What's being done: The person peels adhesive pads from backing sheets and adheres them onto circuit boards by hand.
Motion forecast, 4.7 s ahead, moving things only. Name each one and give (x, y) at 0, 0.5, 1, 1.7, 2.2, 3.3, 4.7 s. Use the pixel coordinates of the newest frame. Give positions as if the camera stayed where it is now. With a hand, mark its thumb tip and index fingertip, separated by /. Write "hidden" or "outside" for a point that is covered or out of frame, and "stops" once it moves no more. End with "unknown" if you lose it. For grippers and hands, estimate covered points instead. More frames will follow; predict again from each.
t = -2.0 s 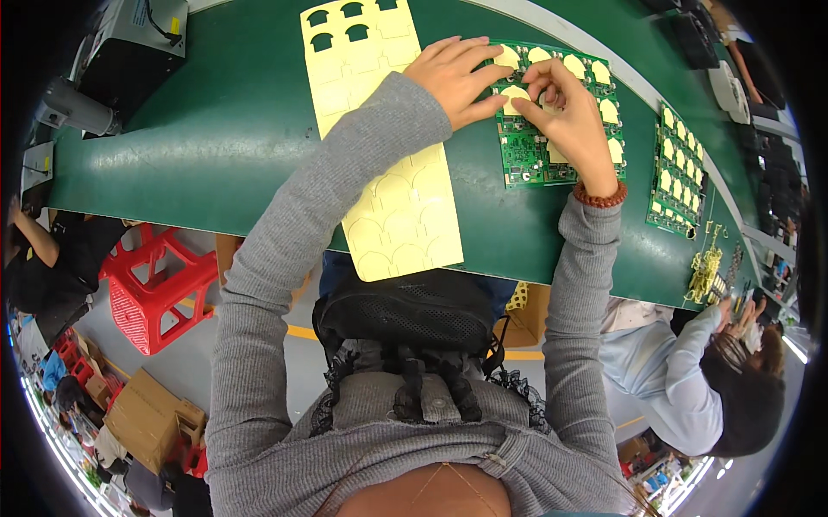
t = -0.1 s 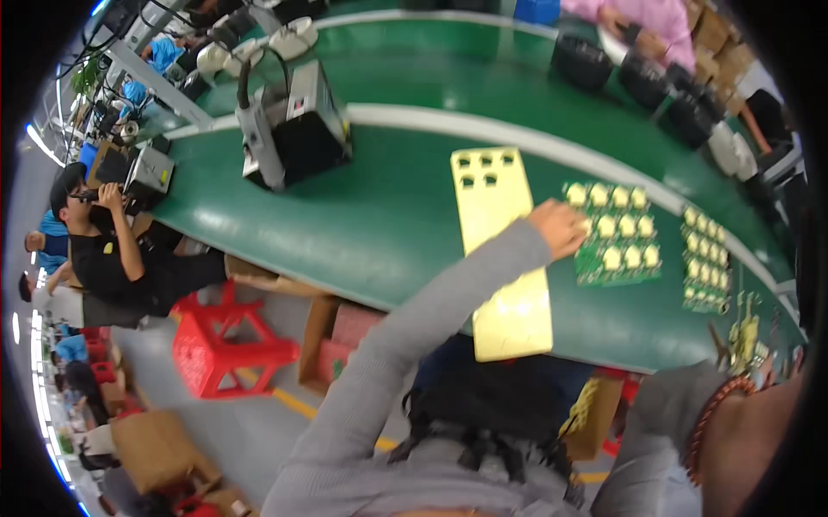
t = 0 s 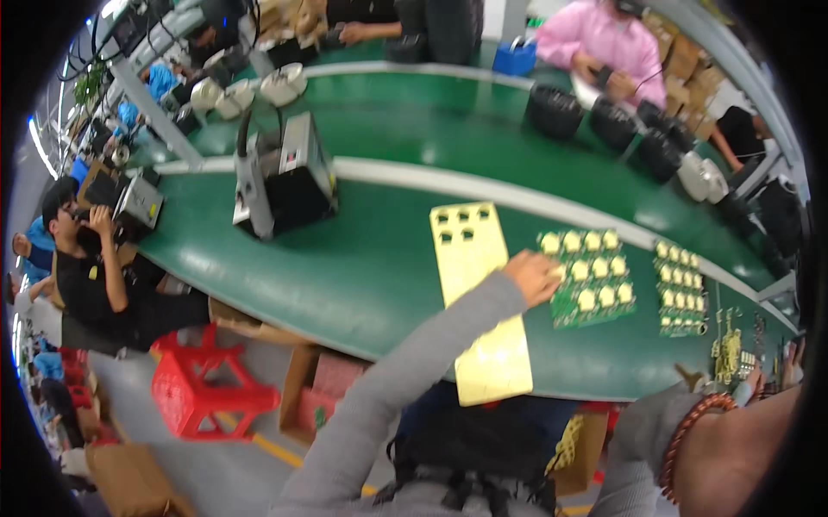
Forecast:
yellow adhesive pad backing sheet: (481, 297) (481, 297) (481, 297) (481, 297) (499, 286) (554, 282) (516, 284)
yellow adhesive pad: hidden hidden hidden hidden hidden (580, 215) (620, 263)
left hand: (558, 287)/(561, 279) (566, 280)/(569, 274) (562, 281)/(567, 271) (443, 248)/(413, 232) (488, 228)/(465, 213) (538, 232)/(538, 227) (497, 213)/(479, 184)

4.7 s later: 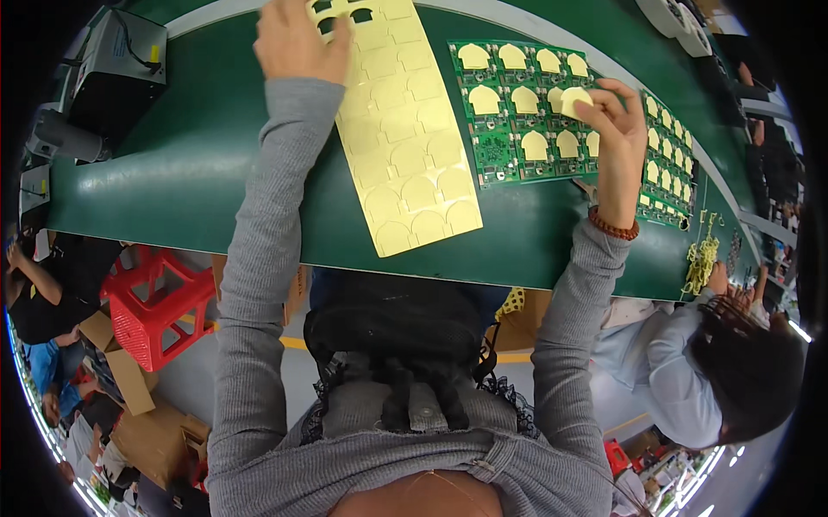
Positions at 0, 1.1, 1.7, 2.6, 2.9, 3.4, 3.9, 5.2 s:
yellow adhesive pad backing sheet: (401, 119) (401, 140) (401, 140) (401, 140) (385, 110) (385, 122) stops
green circuit board panel: (533, 111) (533, 111) (533, 111) (533, 111) (539, 122) (542, 243) (681, 178) (664, 162)
yellow adhesive pad: (576, 103) (494, 147) (495, 147) (493, 144) (496, 168) (505, 301) hidden hidden
left hand: (363, 20)/outside (470, 117)/(481, 88) (469, 117)/(482, 88) (468, 117)/(484, 88) (447, 84)/(452, 48) (389, 46)/(375, 14) (397, 50)/(385, 17) (418, 48)/(400, 14)
right hand: (578, 102)/(598, 82) (499, 149)/(510, 123) (497, 147)/(509, 121) (497, 133)/(499, 102) (494, 174)/(516, 122) (506, 327)/(517, 284) (678, 224)/(689, 200) (396, 185)/(391, 137)

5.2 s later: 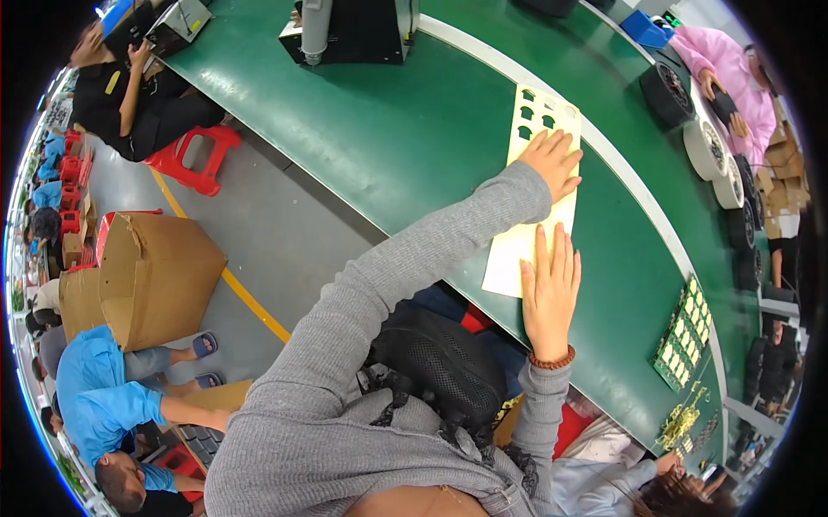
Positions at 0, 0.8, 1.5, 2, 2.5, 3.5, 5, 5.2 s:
left hand: (578, 181)/(578, 150) (572, 200)/(577, 169) (580, 195)/(580, 168) (569, 214)/(566, 182) (595, 260)/(597, 223) (615, 273)/(630, 233) unknown
right hand: (527, 264)/(543, 231) (594, 183)/(591, 178) (589, 172)/(585, 167) unknown

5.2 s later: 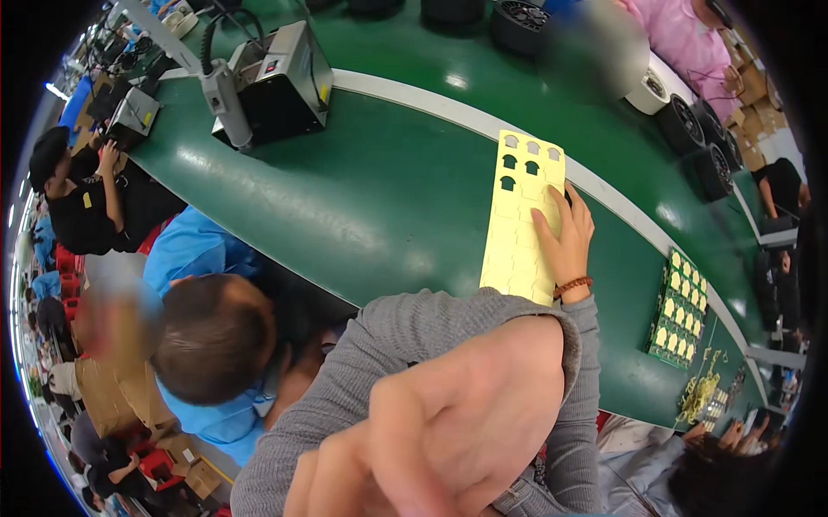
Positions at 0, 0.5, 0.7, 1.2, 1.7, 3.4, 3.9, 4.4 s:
left hand: outside outside outside outside outside (281, 516)/(346, 493) (274, 503)/(338, 483) (270, 502)/(329, 487)

